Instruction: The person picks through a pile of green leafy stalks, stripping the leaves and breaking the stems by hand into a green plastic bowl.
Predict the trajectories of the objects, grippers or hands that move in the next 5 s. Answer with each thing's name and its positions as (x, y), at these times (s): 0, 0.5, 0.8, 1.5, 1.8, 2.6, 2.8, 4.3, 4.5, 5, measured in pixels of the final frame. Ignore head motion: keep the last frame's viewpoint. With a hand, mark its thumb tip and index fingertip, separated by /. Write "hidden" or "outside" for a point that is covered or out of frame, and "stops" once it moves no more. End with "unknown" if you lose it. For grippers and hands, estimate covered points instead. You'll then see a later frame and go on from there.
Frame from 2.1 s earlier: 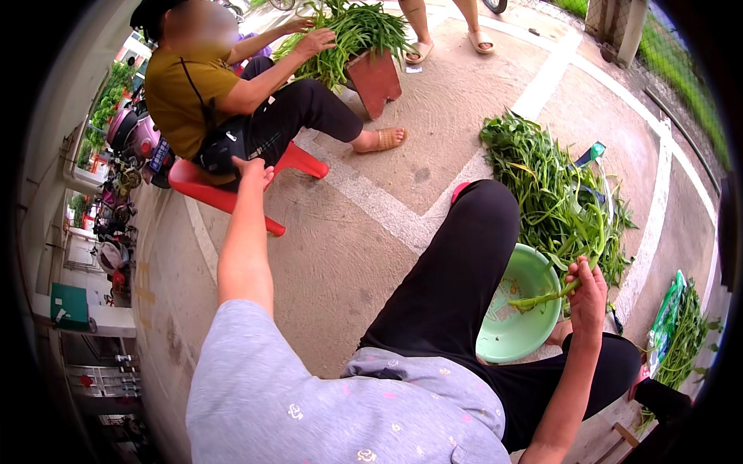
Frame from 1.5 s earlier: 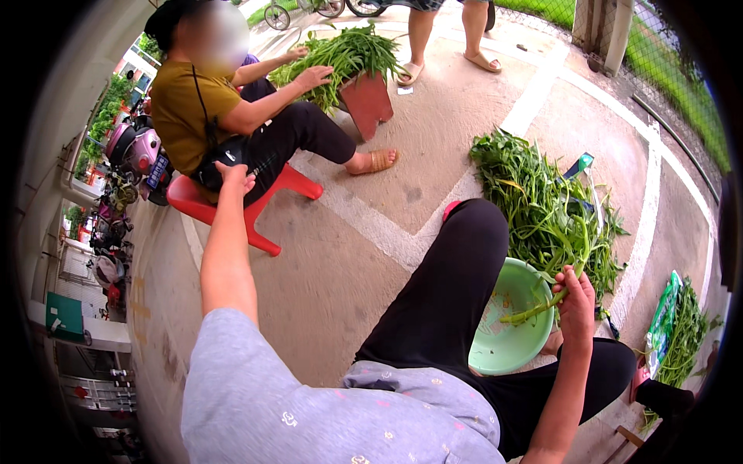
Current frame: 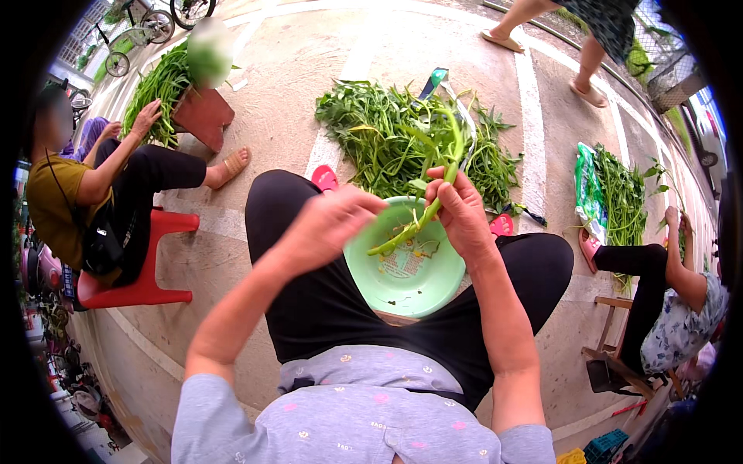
long green water spinach stalk: (441, 195) (425, 179) (411, 179) (421, 184) (412, 184) (416, 179) (420, 181) (415, 184) stops
left hand: (366, 217)/(375, 201) (403, 233)/(402, 222) (384, 210)/(396, 217) (389, 217)/(400, 215) (382, 210)/(399, 212) (388, 218)/(397, 200) (391, 220)/(397, 208) stops
right hand: (444, 184)/(431, 170) (420, 201)/(412, 177) (415, 208)/(407, 199) (417, 201)/(412, 206) (442, 182)/(436, 191) (421, 200)/(415, 185) (419, 210)/(408, 196) (420, 199)/(419, 204) (445, 182)/(441, 188) (418, 208)/(418, 200)

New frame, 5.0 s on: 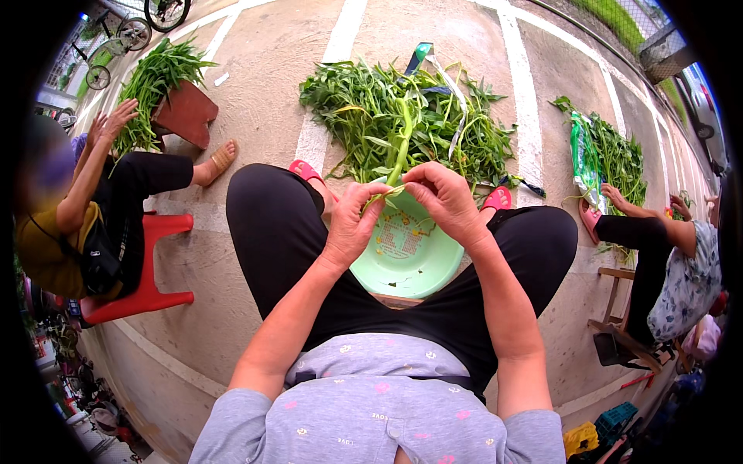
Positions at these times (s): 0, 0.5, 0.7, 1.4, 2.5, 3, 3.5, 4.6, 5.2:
right hand: (410, 187)/(409, 178) (410, 184)/(412, 181) (419, 171)/(416, 175) (406, 193)/(408, 187) (406, 194)/(404, 185) (411, 181)/(412, 181) (404, 194)/(404, 187) (475, 159)/(467, 148) (504, 366)/(494, 369)

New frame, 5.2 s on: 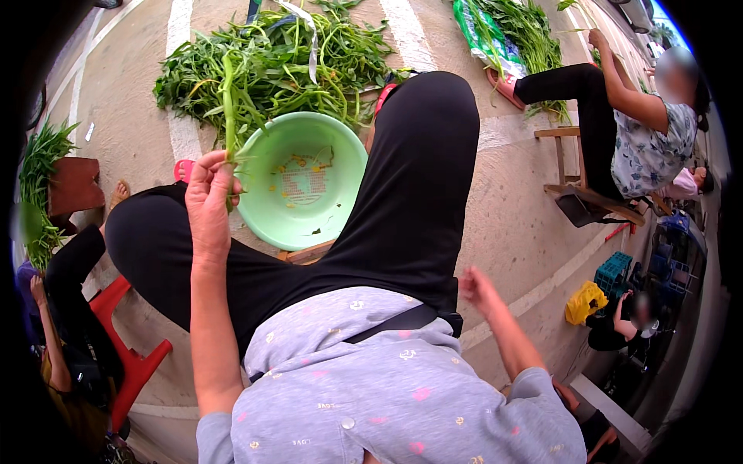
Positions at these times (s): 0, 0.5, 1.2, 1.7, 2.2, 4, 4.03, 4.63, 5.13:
long green water spinach stalk: (230, 130) (233, 123) (236, 120) (234, 122) hidden (237, 120) (236, 121) (248, 113) (259, 114)
right hand: (471, 265)/(464, 271) (439, 292)/(428, 298) (438, 277)/(429, 283) (432, 274)/(424, 281) (431, 275)/(424, 281) (484, 222)/(478, 224) (500, 207)/(493, 208) (268, 159)/(256, 145) (277, 156)/(271, 147)

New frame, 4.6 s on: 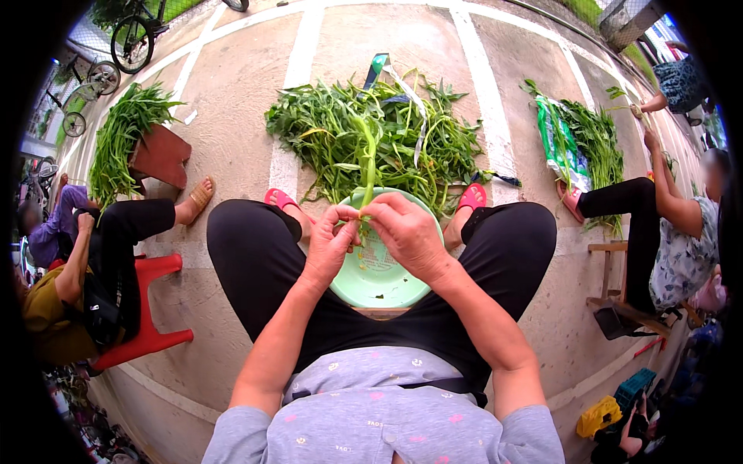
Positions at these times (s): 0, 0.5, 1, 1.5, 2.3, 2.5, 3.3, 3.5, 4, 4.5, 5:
long green water spinach stalk: (370, 180) (378, 183) (378, 188) (385, 178) (390, 182) (390, 183) (386, 183) (385, 182) (389, 185) (384, 185) (383, 186)
left hand: (358, 221)/(358, 216) (360, 220)/(364, 216) (366, 228)/(372, 219) (366, 228)/(372, 216) (369, 230)/(373, 221) (369, 229)/(373, 221) (368, 227)/(373, 219) (367, 227)/(372, 218) (375, 229)/(381, 217) (370, 227)/(377, 214) (369, 227)/(377, 216)
right hand: (379, 223)/(374, 209) (383, 223)/(382, 214) (385, 222)/(387, 215) (387, 221)/(389, 217) (388, 227)/(387, 223) (389, 224)/(387, 221) (387, 222)/(384, 215) (385, 222)/(387, 217) (388, 222)/(393, 219) (394, 211)/(394, 208) (387, 224)/(383, 216)

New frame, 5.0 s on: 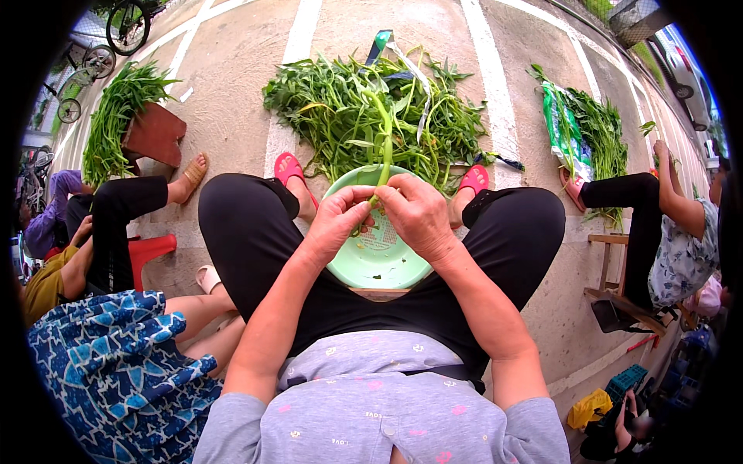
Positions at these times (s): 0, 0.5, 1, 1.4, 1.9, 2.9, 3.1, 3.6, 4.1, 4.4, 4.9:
long green water spinach stalk: (385, 162) (392, 162) (389, 164) (351, 155) (359, 175) (348, 171) (347, 171) (349, 172) (343, 171) (344, 171) (343, 161)
left hand: (370, 204)/(378, 193) (374, 206)/(382, 193) (371, 201)/(381, 190) (339, 183)/(354, 173) (356, 189)/(361, 171) (366, 204)/(358, 168) (365, 205)/(358, 170) (365, 204)/(359, 170) (361, 196)/(354, 170) (362, 197)/(355, 173) (356, 200)/(354, 176)
right hand: (389, 202)/(385, 194) (388, 203)/(393, 197) (388, 193)/(387, 201) (389, 190)/(389, 189) (385, 195)/(381, 192) (384, 199)/(387, 197) (391, 189)/(393, 192) (379, 200)/(379, 193) (387, 203)/(390, 200) (389, 195)/(389, 197) (383, 195)/(383, 168)

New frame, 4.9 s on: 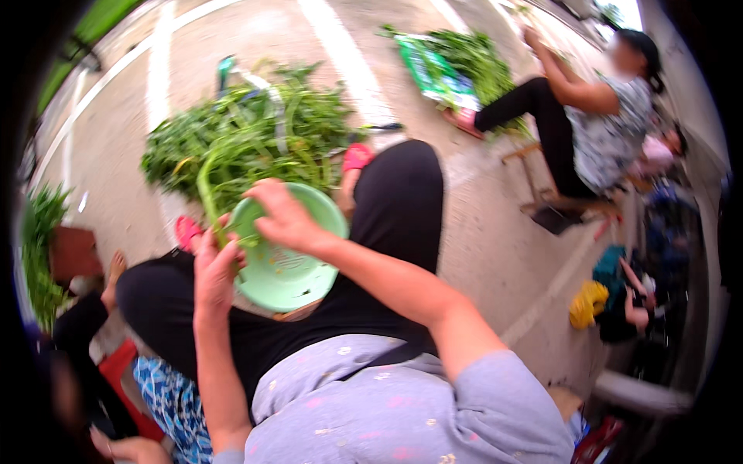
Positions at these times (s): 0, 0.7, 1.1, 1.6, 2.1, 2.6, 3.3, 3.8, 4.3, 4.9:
long green water spinach stalk: (210, 211) (206, 210) (201, 215) (207, 214) (206, 206) (216, 226) (218, 221) (225, 224) (215, 226) (227, 225)
left hand: (235, 241)/(228, 218) (225, 244)/(223, 225) (218, 240)/(219, 230) (227, 240)/(227, 230) (229, 238)/(229, 230) (237, 241)/(237, 230) (236, 236)/(238, 225) (246, 241)/(246, 231) (228, 237)/(236, 222) (238, 237)/(246, 221)
right hand: (261, 222)/(250, 197) (247, 235)/(243, 232) (239, 227)/(242, 226) (234, 245)/(240, 245) (237, 236)/(241, 234) (260, 203)/(263, 208) (254, 237)/(257, 237) (256, 235)/(262, 241) (258, 224)/(262, 232) (252, 232)/(246, 230)

